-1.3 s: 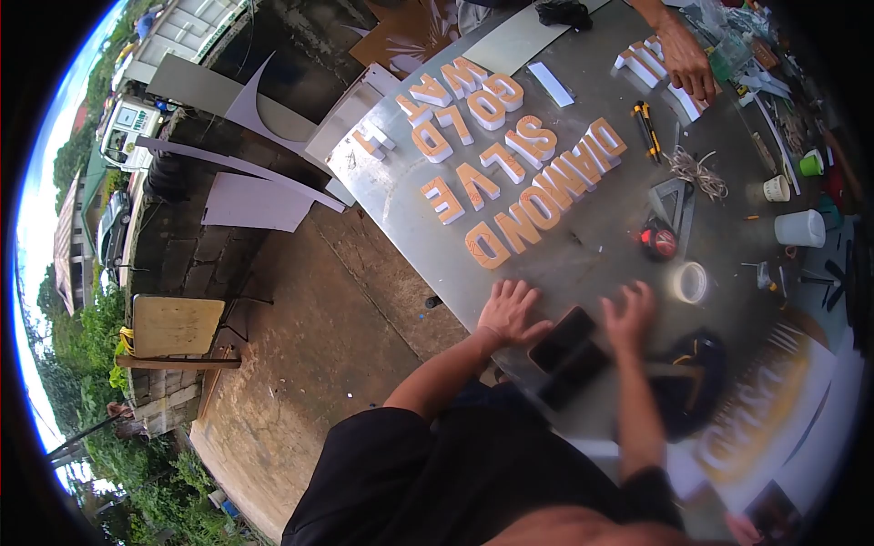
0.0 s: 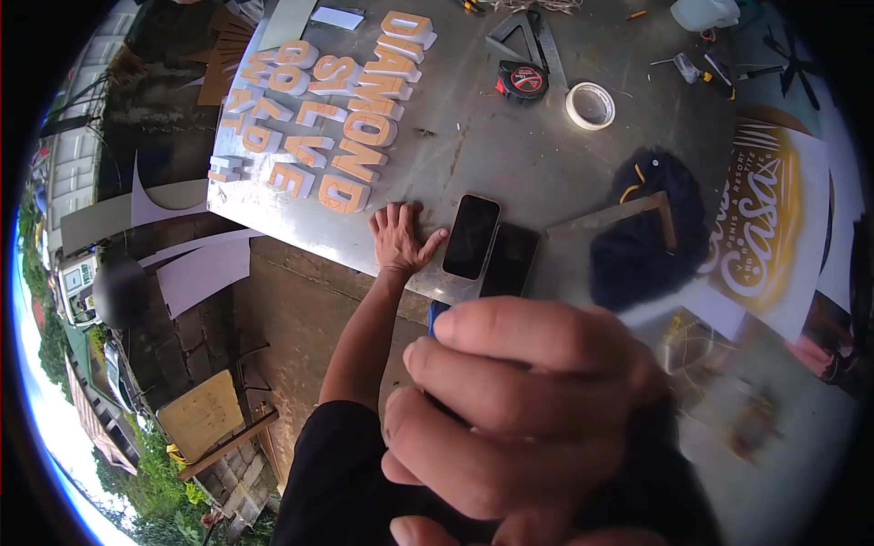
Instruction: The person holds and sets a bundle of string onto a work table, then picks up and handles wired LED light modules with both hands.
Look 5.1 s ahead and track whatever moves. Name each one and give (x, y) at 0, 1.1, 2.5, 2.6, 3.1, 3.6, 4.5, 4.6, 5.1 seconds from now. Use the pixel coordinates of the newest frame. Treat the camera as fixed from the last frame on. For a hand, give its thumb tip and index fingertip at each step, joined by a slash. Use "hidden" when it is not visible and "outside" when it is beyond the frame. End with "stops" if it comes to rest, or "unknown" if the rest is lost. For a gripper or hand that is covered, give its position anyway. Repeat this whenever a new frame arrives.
right hand: (412, 387)/(428, 424) (442, 401)/(440, 399) outside/(759, 473) outside/(673, 401) outside/(584, 507) outside/(682, 455) (491, 149)/(512, 147) (492, 148)/(511, 146) (485, 152)/(506, 138)

